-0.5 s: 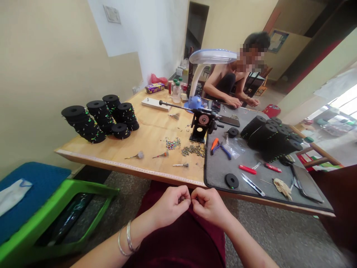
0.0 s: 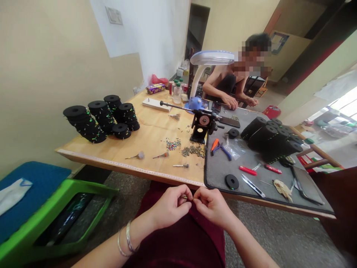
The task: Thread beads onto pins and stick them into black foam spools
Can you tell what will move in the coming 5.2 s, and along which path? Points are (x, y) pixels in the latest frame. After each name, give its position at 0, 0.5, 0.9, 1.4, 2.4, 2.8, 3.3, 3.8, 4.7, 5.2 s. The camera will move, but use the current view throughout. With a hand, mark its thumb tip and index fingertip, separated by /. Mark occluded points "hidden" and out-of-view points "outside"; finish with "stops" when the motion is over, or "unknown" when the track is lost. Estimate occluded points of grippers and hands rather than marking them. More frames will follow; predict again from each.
thin pin with green beads: (190, 199) (190, 199) (192, 198) (194, 196) (199, 197) (199, 196) (201, 196) (200, 199) hidden hidden
left hand: (188, 205)/(190, 204) (190, 202)/(189, 204) (189, 200)/(187, 204) (189, 196)/(187, 201) (193, 195)/(189, 201) (197, 204)/(196, 199) (190, 200)/(192, 203) (198, 198)/(198, 202) stops
right hand: (198, 201)/(196, 205) (198, 202)/(196, 205) (198, 203)/(195, 207) (202, 202)/(195, 198) (207, 200)/(201, 200) (204, 199)/(204, 204) (208, 198)/(207, 203) (206, 197)/(204, 203) stops

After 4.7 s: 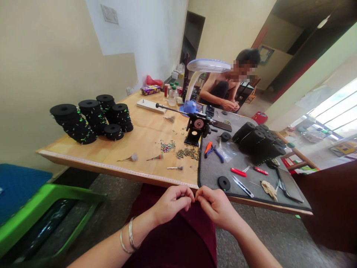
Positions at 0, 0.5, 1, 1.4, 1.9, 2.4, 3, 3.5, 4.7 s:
black foam spool: (224, 183) (224, 183) (224, 183) (224, 183) (224, 183) (224, 183) (225, 183) (206, 200) (190, 185)
thin pin with green beads: hidden hidden (195, 197) (195, 196) (195, 196) (196, 197) (202, 205) (209, 212) (194, 196)
left hand: (192, 202)/(193, 204) (193, 201)/(193, 204) (190, 200)/(191, 203) (190, 200)/(191, 202) (197, 196)/(194, 202) (193, 200)/(190, 205) (177, 215)/(175, 220) (198, 211)/(200, 184) (191, 192)/(191, 176)
right hand: (200, 198)/(197, 204) (199, 198)/(197, 205) (201, 196)/(199, 202) (202, 192)/(200, 199) (199, 196)/(199, 203) (201, 197)/(200, 203) (224, 184)/(229, 181) (212, 192)/(205, 190) (195, 200)/(194, 209)

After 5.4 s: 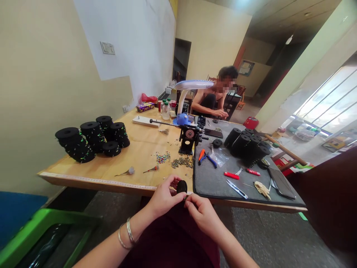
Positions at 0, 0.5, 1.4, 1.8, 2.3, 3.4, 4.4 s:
black foam spool: (182, 189) (179, 206) (182, 203) (183, 201) (185, 203) hidden (184, 206)
thin pin with green beads: (186, 199) (182, 206) (189, 201) (190, 200) (192, 199) hidden (190, 206)
left hand: (185, 193)/(182, 183) (182, 204)/(184, 206) (182, 204)/(184, 201) (183, 204)/(185, 199) (186, 206)/(187, 202) (190, 207)/(185, 204) (183, 203)/(182, 206)
right hand: (187, 202)/(187, 211) (189, 201)/(190, 206) (191, 201)/(192, 207) (193, 199)/(195, 208) (194, 200)/(195, 208) (188, 210)/(184, 209) (195, 204)/(193, 208)

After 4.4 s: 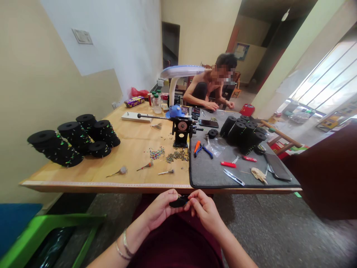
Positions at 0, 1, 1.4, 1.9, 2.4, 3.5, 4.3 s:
black foam spool: (179, 201) (179, 204) (179, 207) (180, 206) (184, 207) stops
thin pin with green beads: (186, 199) (185, 201) (185, 202) (186, 205) (188, 207) (187, 203) hidden
left hand: (179, 197)/(178, 201) (180, 200)/(177, 202) (179, 203)/(178, 203) (178, 199)/(181, 202) (185, 204)/(182, 206) (182, 201)/(183, 195) (184, 209)/(185, 194)
right hand: (191, 197)/(190, 201) (190, 202)/(186, 203) (189, 203)/(182, 201) (190, 207)/(182, 204) (191, 205)/(182, 202) (194, 199)/(194, 206) (191, 199)/(191, 205)

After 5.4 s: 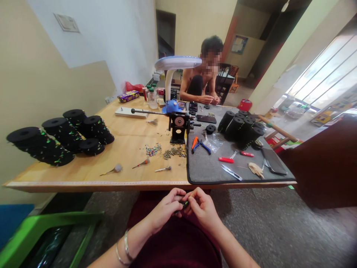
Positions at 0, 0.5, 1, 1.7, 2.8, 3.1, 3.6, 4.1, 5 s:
black foam spool: (184, 204) (184, 205) (179, 204) (154, 203) (143, 197) (148, 199) (151, 199) (150, 200) (153, 202)
thin pin with green beads: (185, 204) (182, 203) (180, 203) (155, 202) (144, 197) (153, 197) (156, 197) (156, 198) (158, 200)
left hand: (183, 207)/(186, 198) (185, 207)/(186, 201) (179, 205)/(175, 202) (153, 203)/(148, 204) (142, 198)/(137, 201) (151, 198)/(147, 201) (155, 199)/(150, 200) stops
right hand: (189, 196)/(188, 200) (188, 197)/(187, 202) (196, 188)/(194, 191) (169, 159)/(168, 161) (156, 171)/(157, 175) (154, 193)/(159, 199) (159, 193)/(161, 198) (159, 193)/(161, 198) (160, 193)/(160, 195)

